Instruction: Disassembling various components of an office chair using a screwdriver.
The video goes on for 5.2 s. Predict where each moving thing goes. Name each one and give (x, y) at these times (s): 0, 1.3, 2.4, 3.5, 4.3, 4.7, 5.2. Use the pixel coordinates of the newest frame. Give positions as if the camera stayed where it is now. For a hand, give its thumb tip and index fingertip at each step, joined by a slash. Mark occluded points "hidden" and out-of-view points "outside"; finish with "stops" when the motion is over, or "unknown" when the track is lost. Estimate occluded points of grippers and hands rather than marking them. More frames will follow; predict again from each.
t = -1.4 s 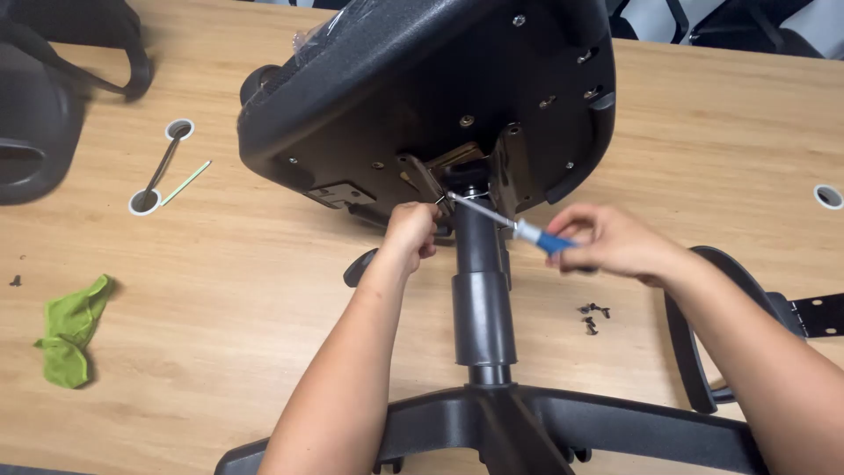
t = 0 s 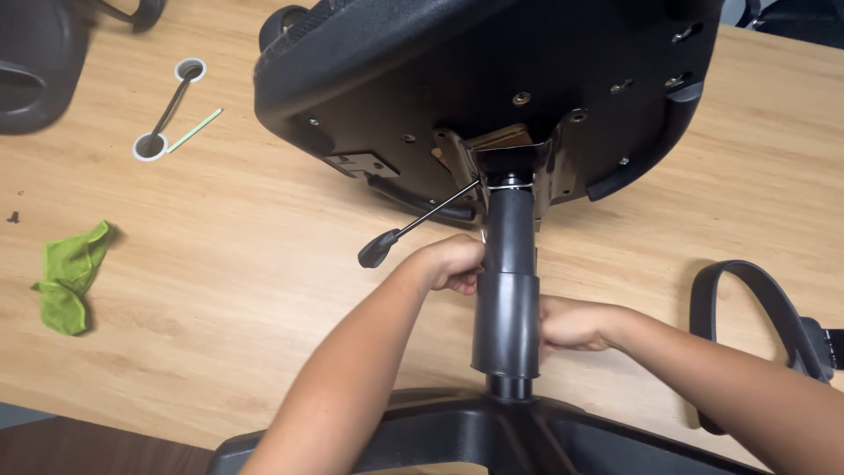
left hand: (498, 257)/(500, 271) (467, 240)/(472, 254) (466, 240)/(474, 246) (476, 235)/(474, 243) (473, 234)/(477, 237) (476, 237)/(477, 243) (474, 236)/(469, 243)
right hand: (515, 338)/(502, 334) (461, 318)/(443, 295) (453, 301)/(444, 296) (454, 326)/(454, 308) (458, 310)/(447, 313) (454, 319)/(450, 310) (465, 320)/(445, 300)

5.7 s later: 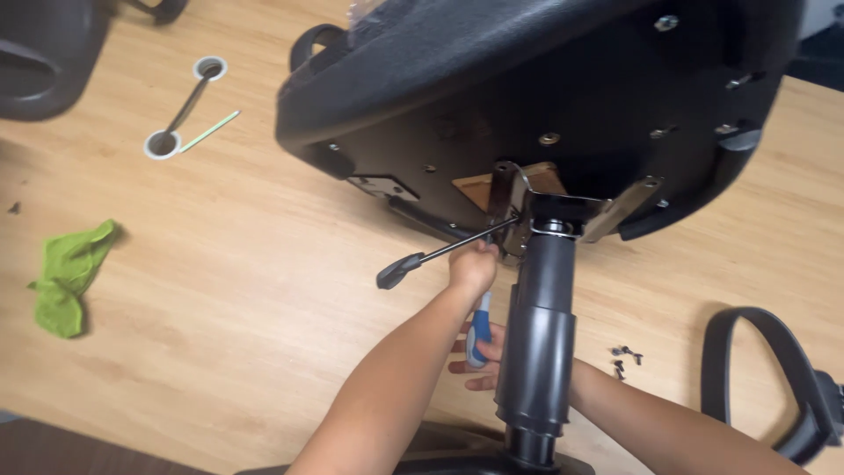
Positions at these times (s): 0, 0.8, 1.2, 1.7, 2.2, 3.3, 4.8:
left hand: (494, 247)/(489, 260) (488, 242)/(496, 243) (484, 239)/(494, 243) (485, 241)/(492, 243) (490, 241)/(494, 251) (495, 254)/(482, 261) (498, 262)/(486, 270)
right hand: (478, 340)/(458, 326) (473, 341)/(458, 327) (479, 335)/(462, 327) (476, 335)/(467, 331) (478, 336)/(463, 325) (477, 335)/(462, 329) (457, 336)/(467, 328)

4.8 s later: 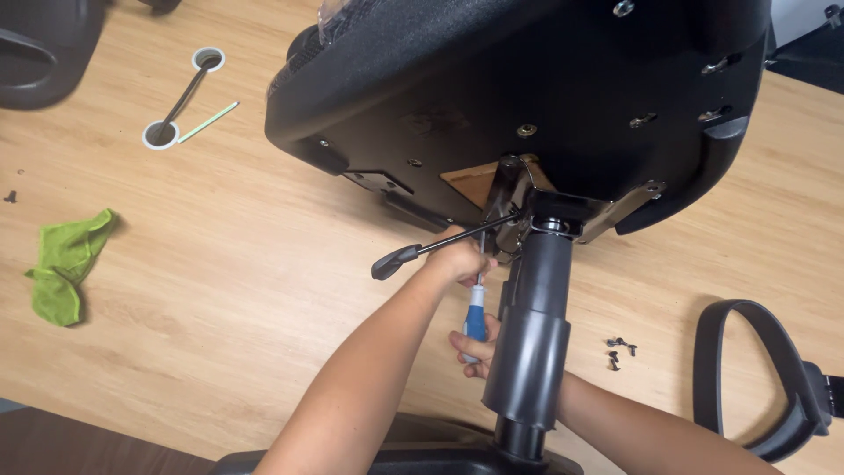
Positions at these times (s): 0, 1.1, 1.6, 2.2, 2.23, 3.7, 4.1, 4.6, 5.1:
blue-handled screwdriver: (477, 298) (468, 295) (474, 297) (472, 297) (473, 297) (463, 297) (471, 300) (461, 297) (460, 297)
left hand: (495, 263)/(483, 270) (483, 254)/(482, 254) (491, 257)/(480, 252) (476, 230)/(479, 251) (476, 230)/(477, 252) (483, 249)/(486, 247) (480, 245)/(487, 246) (475, 238)/(487, 244) (478, 238)/(489, 246)
right hand: (454, 336)/(464, 328) (489, 329)/(450, 322) (469, 335)/(462, 335) (465, 334)/(457, 342) (465, 334)/(462, 344) (470, 343)/(451, 322) (468, 334)/(451, 325) (459, 343)/(442, 330) (458, 337)/(445, 326)

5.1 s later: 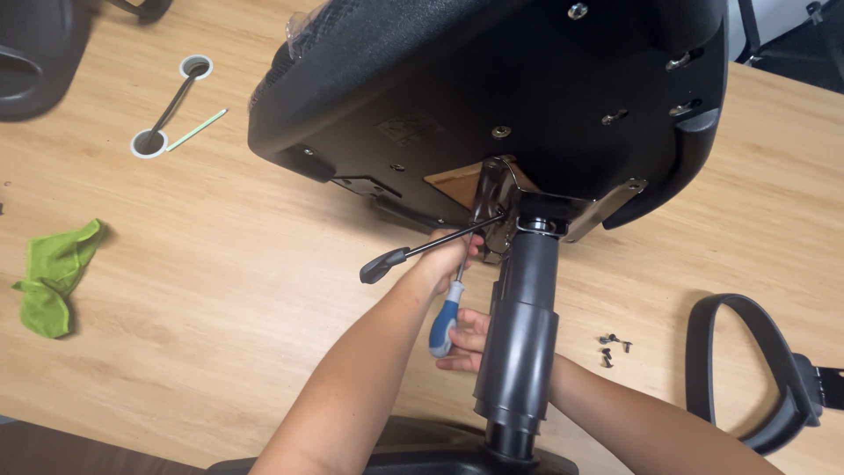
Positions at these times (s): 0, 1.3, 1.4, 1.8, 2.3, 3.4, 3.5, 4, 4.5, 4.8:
blue-handled screwdriver: (454, 293) (467, 282) (467, 280) (460, 273) (439, 279) (456, 291) (458, 293) (460, 292) (449, 298) (438, 307)
black chair seat: (481, 102) (481, 102) (481, 102) (481, 102) (481, 102) (481, 102) (481, 102) (465, 111) (465, 106) (481, 108)
left hand: (469, 234)/(480, 242) (485, 231)/(495, 232) (489, 232)/(490, 239) (463, 271)/(453, 309) (431, 290)/(436, 302) (434, 304)/(449, 311) (435, 304)/(452, 315) (446, 305)/(466, 318) (436, 304)/(450, 323) (422, 312)/(434, 332)
right hand: (452, 332)/(440, 322) (441, 311)/(453, 302) (436, 309)/(464, 298) (431, 311)/(468, 287) (464, 316)/(448, 284) (472, 357)/(461, 327) (468, 347)/(458, 316) (601, 121)/(668, 33) (569, 128)/(644, 46) (489, 260)/(492, 261)

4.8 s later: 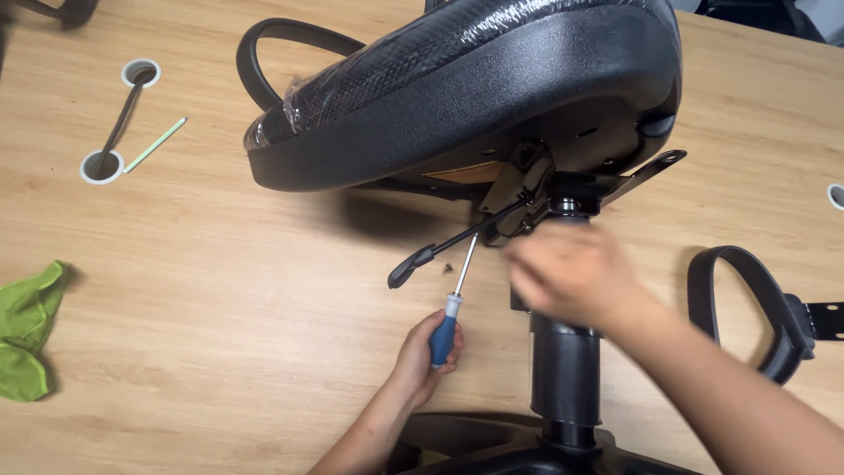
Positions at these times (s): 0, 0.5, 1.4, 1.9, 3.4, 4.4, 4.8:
blue-handled screwdriver: (454, 303) (432, 293) (456, 287) hidden hidden (419, 297) (419, 297)
black chair seat: (472, 99) (472, 99) (472, 99) (472, 99) (472, 99) (492, 95) (501, 75)
wheeled chair base with gas lift and mounting plate: (567, 343) (567, 343) (567, 343) (567, 343) (567, 343) (615, 366) (592, 346)
small black screw: (448, 268) (448, 268) (503, 268) (533, 269) hidden hidden hidden
left hand: (439, 311)/(454, 329) (436, 322)/(420, 319) (473, 320)/(475, 315) (534, 279)/(536, 267) (616, 254)/(624, 247) (467, 143)/(429, 28) (506, 88)/outside
right hand: (516, 254)/(520, 255) (491, 278)/(484, 264) (531, 291)/(519, 277) (576, 226)/(550, 233) (627, 301)/(620, 290) (544, 173)/(555, 149) (534, 185)/(558, 182)

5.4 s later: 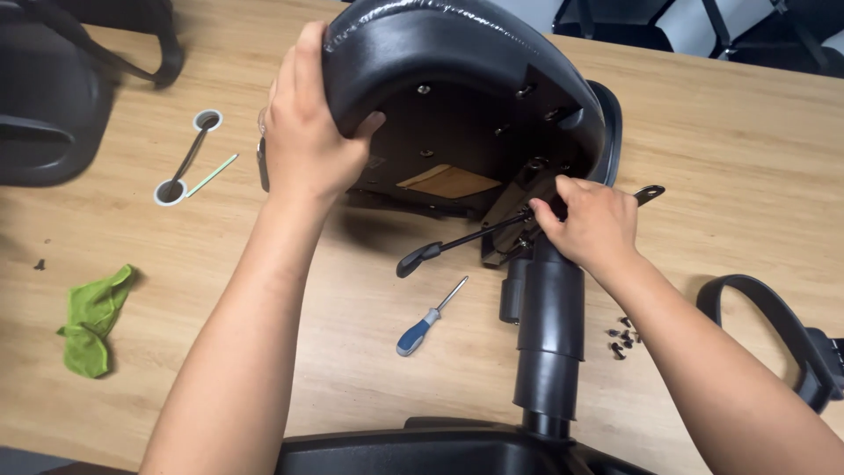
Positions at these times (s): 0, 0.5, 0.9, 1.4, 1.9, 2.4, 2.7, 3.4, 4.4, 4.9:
black chair seat: (435, 112) (451, 130) (428, 131) (298, 168) (275, 268) (318, 240) (346, 179) (355, 151) (360, 140) (368, 148)
wheeled chair base with gas lift and mounting plate: (550, 340) (550, 341) (560, 348) (556, 350) (552, 354) (559, 344) (569, 325) (562, 321) (638, 230) (658, 155)
left hand: (376, 119)/(318, 17) (418, 148)/(369, 39) (395, 106)/(439, 18) (203, 209)/(133, 140) (139, 321)/(112, 292) (198, 295)/(179, 243) (249, 243)/(231, 167) (313, 212)/(242, 152) (316, 215)/(243, 168) (321, 230)/(261, 185)
right hand: (533, 204)/(565, 206) (531, 203)/(555, 198) (543, 207)/(568, 202) (535, 208)/(556, 200) (529, 210)/(556, 204) (540, 201)/(566, 198) (544, 186)/(573, 180) (612, 429)/(577, 358) (653, 319)/(679, 274) (673, 238)/(696, 211)

